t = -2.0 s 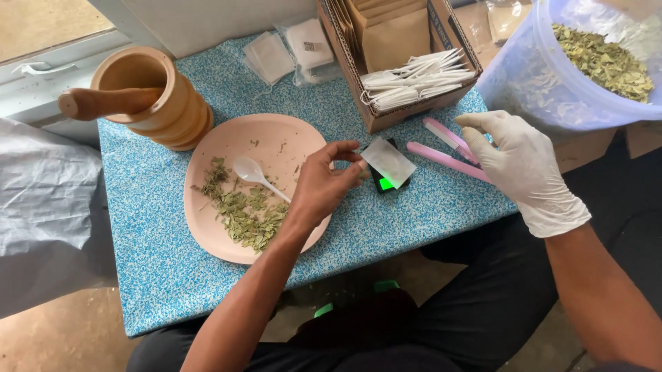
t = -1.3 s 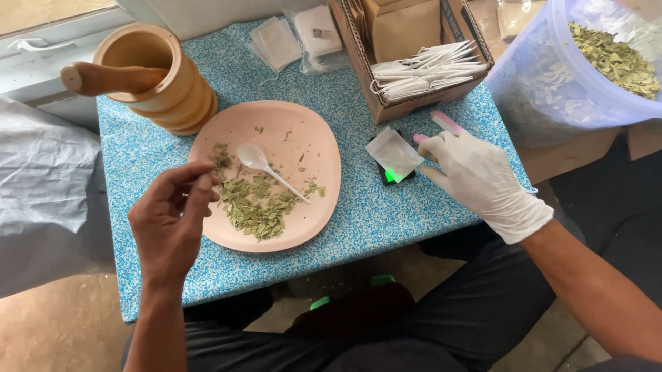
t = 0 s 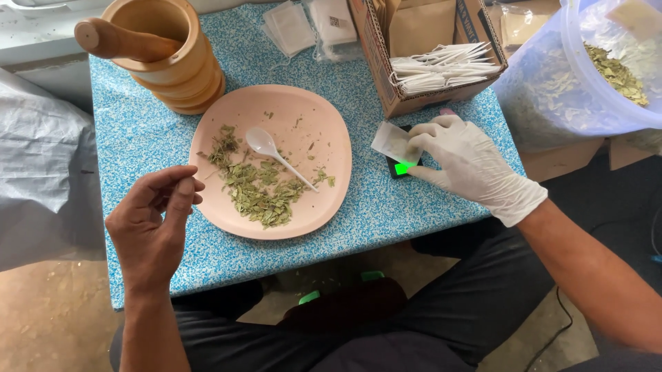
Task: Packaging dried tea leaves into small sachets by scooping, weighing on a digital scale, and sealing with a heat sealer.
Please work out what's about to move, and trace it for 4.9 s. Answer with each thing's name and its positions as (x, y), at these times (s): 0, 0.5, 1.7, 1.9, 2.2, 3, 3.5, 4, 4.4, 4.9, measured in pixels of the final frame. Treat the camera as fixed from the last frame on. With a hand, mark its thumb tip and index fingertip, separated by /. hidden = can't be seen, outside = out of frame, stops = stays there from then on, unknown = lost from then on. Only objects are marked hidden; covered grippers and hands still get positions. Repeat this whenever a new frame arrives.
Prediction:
white tea sachet: (395, 143) (392, 140) (355, 120) (305, 160) (277, 153) (267, 170) (251, 162) (159, 158) (174, 164) (206, 175)
white plastic spoon: (277, 156) (277, 156) (277, 156) (277, 156) (277, 156) (277, 156) (277, 156) (277, 156) (275, 142) (344, 143)
left hand: (189, 181)/(192, 170) (189, 179)/(190, 170) (242, 168)/(254, 137) (280, 169)/(275, 125) (263, 166)/(256, 141) (247, 159)/(261, 146) (262, 182)/(253, 147) (185, 173)/(167, 136) (195, 179)/(172, 139) (211, 186)/(202, 150)
right hand: (402, 171)/(413, 154) (429, 132)/(433, 125) (372, 116)/(371, 100) (319, 146)/(319, 131) (293, 137)/(297, 129) (294, 171)/(275, 154) (270, 163)/(242, 130) (298, 183)/(309, 160) (298, 151)/(306, 146) (365, 135)/(371, 134)

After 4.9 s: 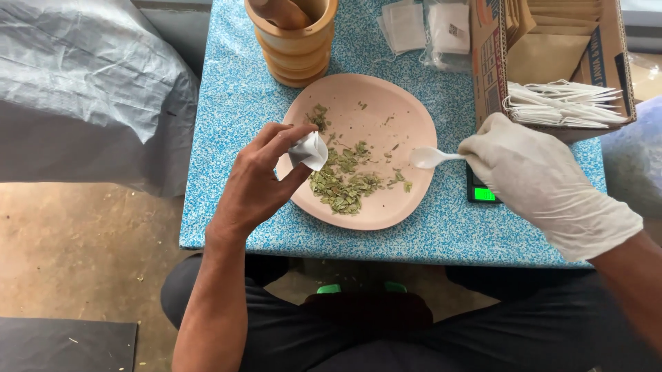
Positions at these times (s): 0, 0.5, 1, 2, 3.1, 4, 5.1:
white tea sachet: (308, 152) (313, 163) (311, 168) (326, 175) (318, 167) (322, 169) (326, 167)
white plastic spoon: (443, 157) (376, 182) (372, 165) (358, 157) (354, 169) (331, 162) (333, 172)
left hand: (309, 164)/(315, 128) (320, 181)/(324, 140) (322, 188)/(323, 141) (335, 197)/(338, 153) (327, 183)/(330, 152) (335, 191)/(332, 154) (330, 188)/(332, 155)
right hand: (465, 154)/(468, 155) (405, 179)/(398, 174) (405, 156)/(391, 153) (410, 137)/(397, 133) (398, 157)/(387, 148) (402, 135)/(401, 151) (403, 132)/(411, 154)

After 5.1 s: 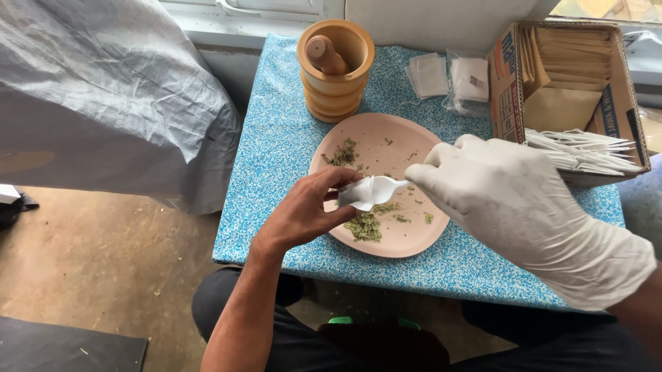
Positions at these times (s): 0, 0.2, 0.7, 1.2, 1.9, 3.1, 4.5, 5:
white tea sachet: (356, 193) (355, 191) (342, 171) (353, 171) (391, 191) (362, 172) (385, 216) (423, 202)
white plastic spoon: (396, 185) (405, 176) (426, 171) (392, 195) hidden (385, 198) (378, 199) (378, 199)
left hand: (359, 212)/(362, 182) (355, 209)/(359, 178) (344, 178)/(363, 160) (345, 175)/(376, 163) (377, 193)/(399, 188) (370, 177)/(362, 167) (389, 242)/(403, 179) (408, 243)/(410, 167)
right hand: (431, 165)/(438, 184) (454, 158)/(443, 166) (456, 176)/(449, 161) (418, 201)/(409, 194) (407, 186)/(407, 183) (403, 208)/(405, 188) (411, 208)/(407, 170) (421, 205)/(415, 196)

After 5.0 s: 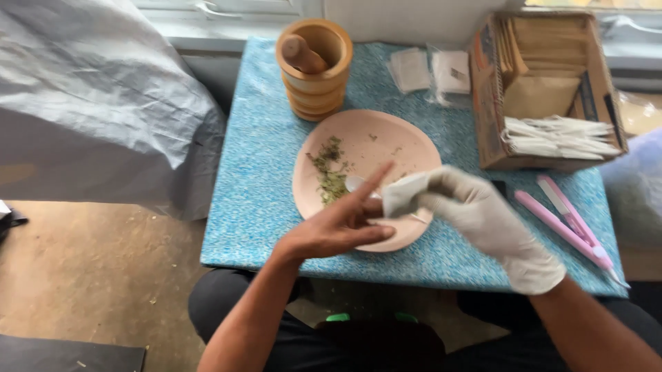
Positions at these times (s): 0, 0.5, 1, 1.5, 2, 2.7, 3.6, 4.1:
white tea sachet: (403, 195) (488, 182) (491, 188) (491, 188) (491, 188) hidden (405, 221) (360, 199)
pink heat sealer: (565, 222) (565, 222) (565, 222) (565, 222) (565, 222) (565, 222) (565, 222) (568, 209)
left hand: (390, 237)/(389, 161) (312, 174)/(291, 114) (296, 167)/(275, 109) (287, 156)/(268, 111) (288, 156)/(274, 114) (286, 162)/(279, 122) (404, 219)/(408, 218) (355, 194)/(363, 192)
right hand: (401, 198)/(395, 190) (506, 175)/(495, 172) (589, 190)/(581, 194) (554, 192)/(557, 188) (531, 202)/(527, 195) (472, 180)/(485, 187) (436, 210)/(435, 208) (552, 205)/(558, 181)

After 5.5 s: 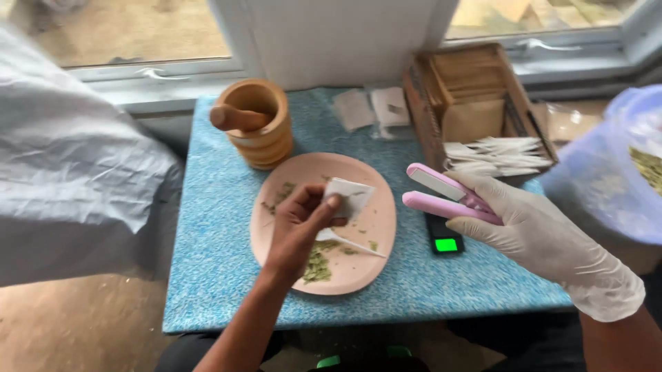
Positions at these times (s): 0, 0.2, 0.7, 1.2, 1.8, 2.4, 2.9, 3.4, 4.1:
white tea sachet: (348, 198) (345, 202) (362, 222) (362, 224) (361, 222) (355, 226) (353, 229) (352, 229) (347, 230)
pink heat sealer: (455, 197) (417, 196) (406, 200) (402, 198) (386, 200) (387, 206) (387, 206) (391, 204) (389, 213)
left hand: (336, 202)/(337, 196) (332, 204)/(336, 194) (358, 218)/(360, 204) (360, 222)/(361, 199) (361, 220)/(363, 196) (359, 230)/(356, 193) (352, 228)/(356, 212) (359, 230)/(358, 200) (357, 228)/(356, 208)
right hand: (447, 221)/(434, 206) (419, 218)/(399, 187) (396, 226)/(388, 196) (392, 223)/(382, 199) (389, 226)/(381, 200) (387, 233)/(380, 198) (387, 235)/(377, 199) (385, 231)/(377, 201) (377, 239)/(372, 204)

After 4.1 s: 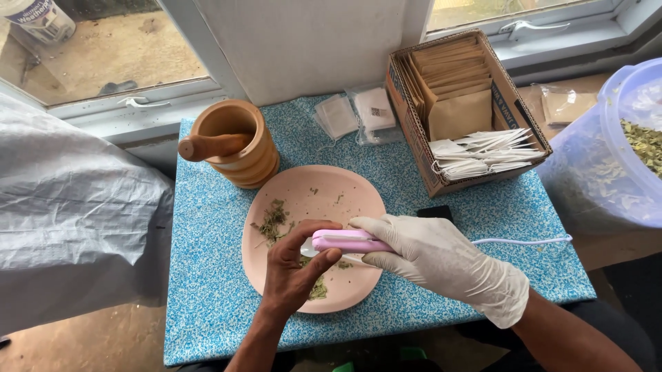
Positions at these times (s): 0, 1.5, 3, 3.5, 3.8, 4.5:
pink heat sealer: (360, 242) (362, 227) (360, 231) (363, 232) (364, 234) (363, 227)
left hand: (339, 251)/(338, 228) (322, 239)/(322, 226) (327, 239)/(325, 227) (327, 240)/(325, 230) (330, 244)/(327, 235) (325, 240)/(332, 228)
right hand: (362, 260)/(355, 223) (369, 243)/(360, 216) (365, 235)/(354, 215) (368, 243)/(355, 224) (368, 245)/(355, 225) (361, 236)/(355, 212)

